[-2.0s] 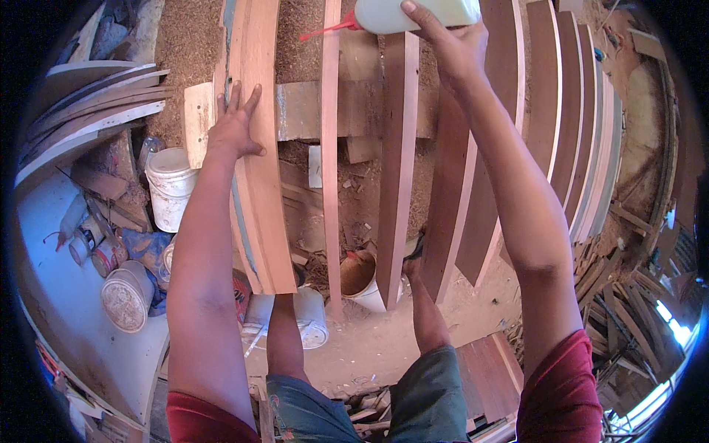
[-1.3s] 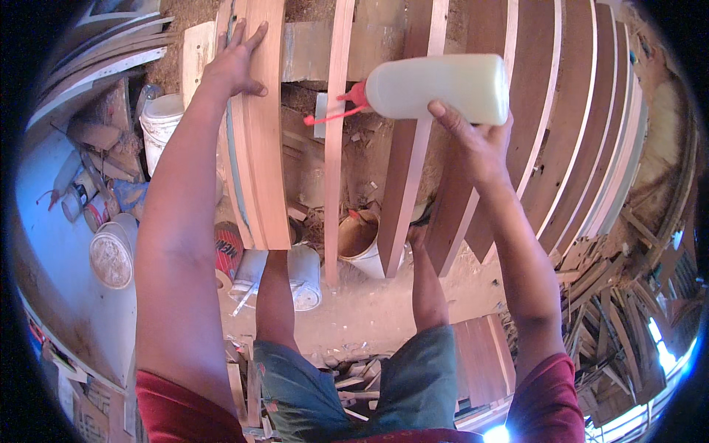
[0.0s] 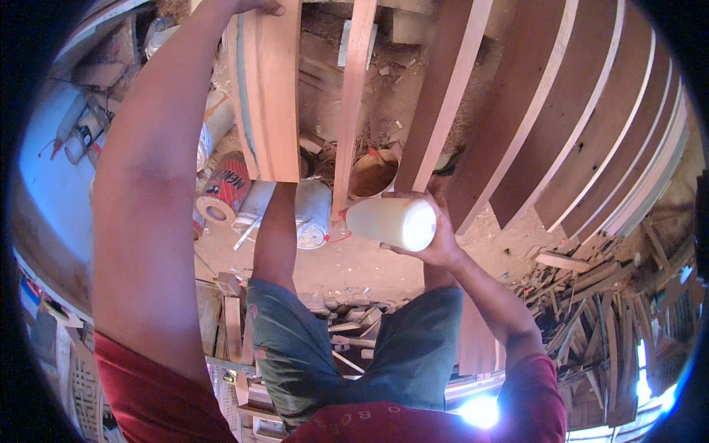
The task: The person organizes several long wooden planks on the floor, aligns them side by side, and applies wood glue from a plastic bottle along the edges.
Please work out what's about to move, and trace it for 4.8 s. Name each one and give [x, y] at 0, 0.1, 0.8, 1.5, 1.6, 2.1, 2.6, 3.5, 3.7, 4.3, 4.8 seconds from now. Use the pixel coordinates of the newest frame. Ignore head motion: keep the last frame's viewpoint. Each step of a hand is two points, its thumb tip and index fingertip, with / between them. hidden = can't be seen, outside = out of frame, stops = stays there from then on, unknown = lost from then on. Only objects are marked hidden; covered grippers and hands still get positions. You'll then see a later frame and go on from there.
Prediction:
plastic glue bottle with red nozzle: [388, 221] [384, 228] [555, 39] hidden hidden hidden hidden [589, 36] [579, 63] [519, 153] [475, 209]
right hand: [385, 249]/[398, 198] [382, 255]/[392, 206] [604, 75]/[569, 44] unknown

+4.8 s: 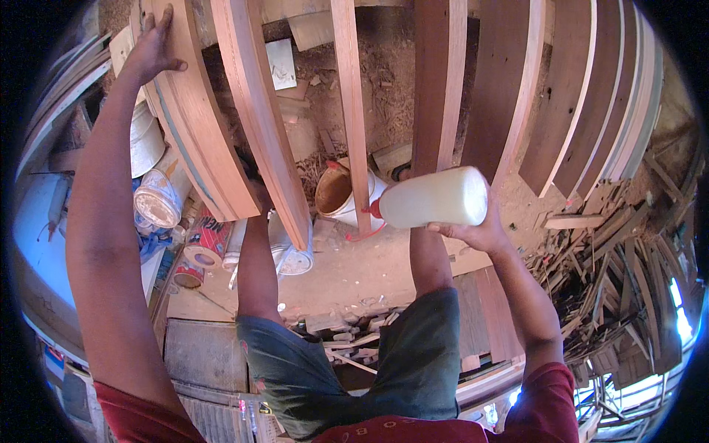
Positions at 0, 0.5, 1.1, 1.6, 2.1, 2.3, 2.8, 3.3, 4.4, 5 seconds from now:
left hand: [176, 61]/[168, 4] [178, 65]/[168, 3] [186, 80]/[172, 13] [188, 82]/[174, 19] [186, 84]/[173, 20] [187, 85]/[173, 20] [184, 85]/[170, 18] [182, 84]/[170, 14] [438, 136]/[406, 88] [438, 204]/[400, 163]
right hand: [431, 230]/[446, 176] [430, 233]/[437, 191] unknown

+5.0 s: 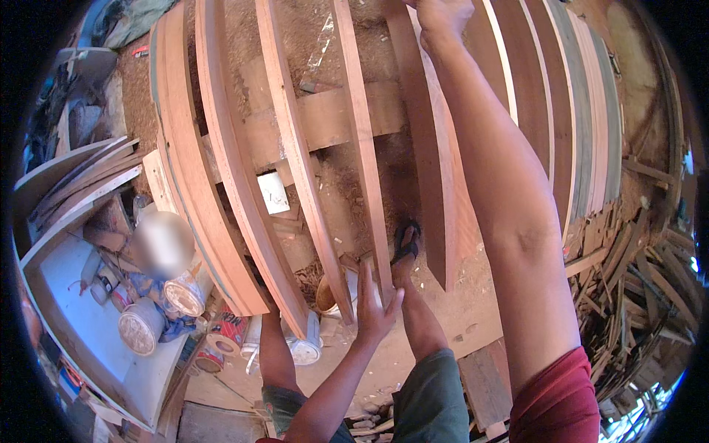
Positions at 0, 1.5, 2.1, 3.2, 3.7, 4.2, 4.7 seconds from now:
plastic glue bottle with red nozzle: hidden [446, 143] [446, 265] [444, 237] [435, 297] [431, 314] [458, 280]
left hand: [400, 293]/[365, 266] [289, 380]/[273, 370] [288, 378]/[274, 371] [288, 377]/[275, 371] [287, 378]/[274, 371] [289, 377]/[275, 370] [273, 291]/[275, 274]
right hand: outside [444, 156]/[458, 135] [445, 283]/[459, 251] [438, 263]/[459, 222] [433, 317]/[444, 277] [432, 333]/[438, 297] [483, 275]/[461, 262]

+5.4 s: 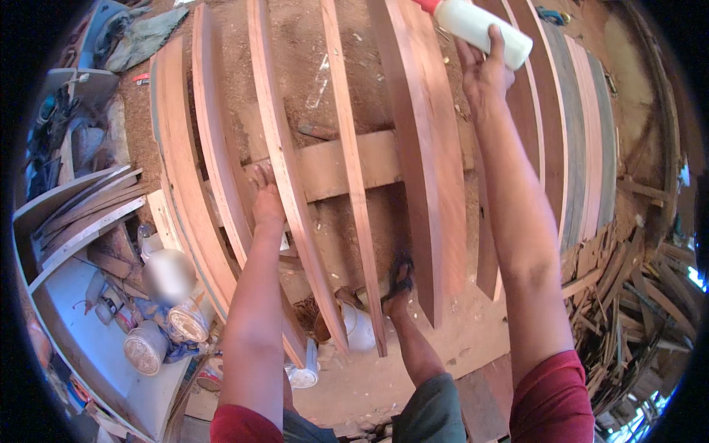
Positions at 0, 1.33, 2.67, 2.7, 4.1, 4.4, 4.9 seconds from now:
plastic glue bottle with red nozzle: [479, 29] outside [505, 177] [505, 180] [492, 301] [490, 313] [486, 316]
left hand: [276, 195]/[270, 164] [273, 205]/[270, 173] [267, 184]/[261, 170] [265, 182]/[258, 167] [257, 169]/[256, 164] [253, 164]/[254, 161] [252, 164]/[253, 161]
right hand: [495, 29]/[493, 31] outside [500, 168]/[510, 156] [501, 173]/[510, 160] [493, 308]/[500, 293] [489, 318]/[496, 304] [490, 319]/[493, 308]

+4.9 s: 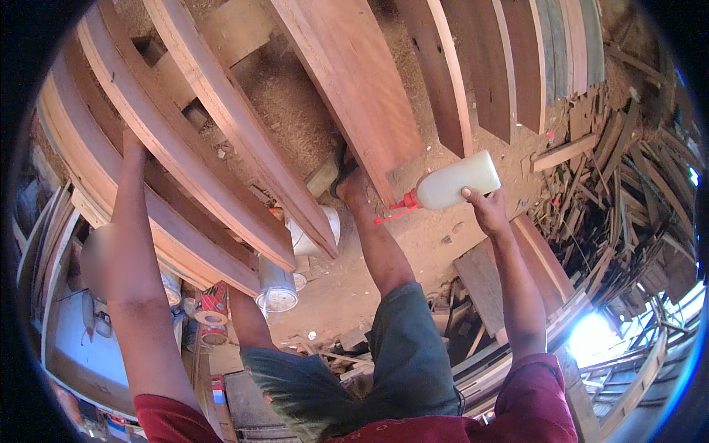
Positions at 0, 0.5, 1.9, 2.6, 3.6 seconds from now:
plastic glue bottle with red nozzle: [454, 183] [441, 82] outside stops
long wooden plank: [102, 155] [102, 155] [102, 155] [117, 168] [151, 207]
long wooden plank: [146, 111] [146, 111] [211, 79] [157, 124] [185, 155]
left hand: [139, 108]/[143, 105] [137, 130]/[134, 126] [212, 347]/[217, 335] [234, 359]/[230, 352] [231, 362]/[227, 352]
right hand: [463, 187]/[466, 172] [462, 82]/[428, 66] [225, 176]/[231, 182] [187, 179]/[206, 179] [181, 176]/[215, 177]

